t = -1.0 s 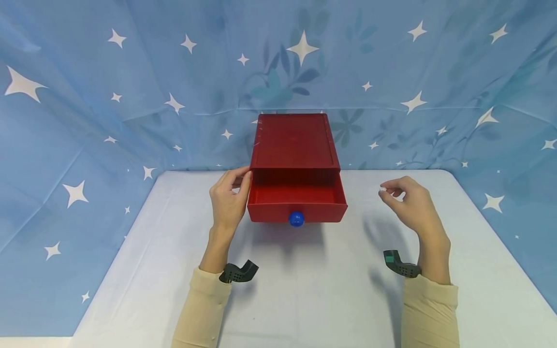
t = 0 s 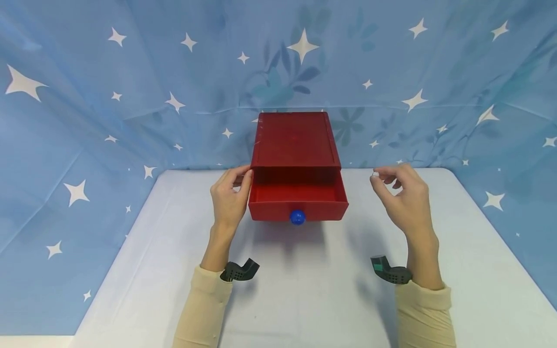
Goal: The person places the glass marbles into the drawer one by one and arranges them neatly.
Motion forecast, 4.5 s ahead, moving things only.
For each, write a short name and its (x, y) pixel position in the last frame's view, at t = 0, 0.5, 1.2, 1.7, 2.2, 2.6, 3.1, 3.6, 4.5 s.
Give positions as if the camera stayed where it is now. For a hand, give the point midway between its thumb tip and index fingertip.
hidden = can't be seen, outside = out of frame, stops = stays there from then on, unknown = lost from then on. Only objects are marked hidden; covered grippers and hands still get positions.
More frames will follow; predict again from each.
small clear glass marble: (375, 174) (347, 181) (337, 189) hidden hidden hidden hidden hidden hidden
left hand: (255, 169) (255, 169) (255, 169) (254, 169) (255, 169) (252, 168) (252, 172) (258, 193) (258, 208)
right hand: (381, 175) (352, 184) (344, 192) (343, 193) (343, 192) (346, 191) (354, 195) (355, 206) (355, 209)

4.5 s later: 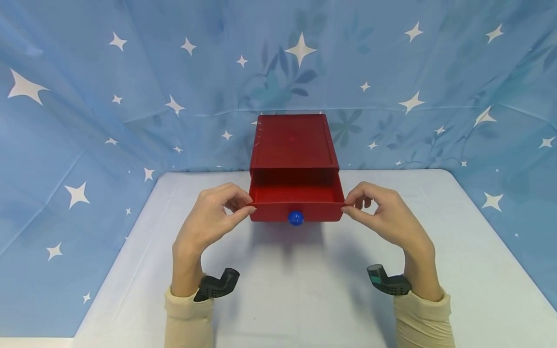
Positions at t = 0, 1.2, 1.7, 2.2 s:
red drawer with blue knob: (296, 202) (294, 188) (295, 182) hidden
left hand: (256, 209) (256, 190) (257, 184) unknown
right hand: (352, 210) (346, 192) (343, 186) unknown

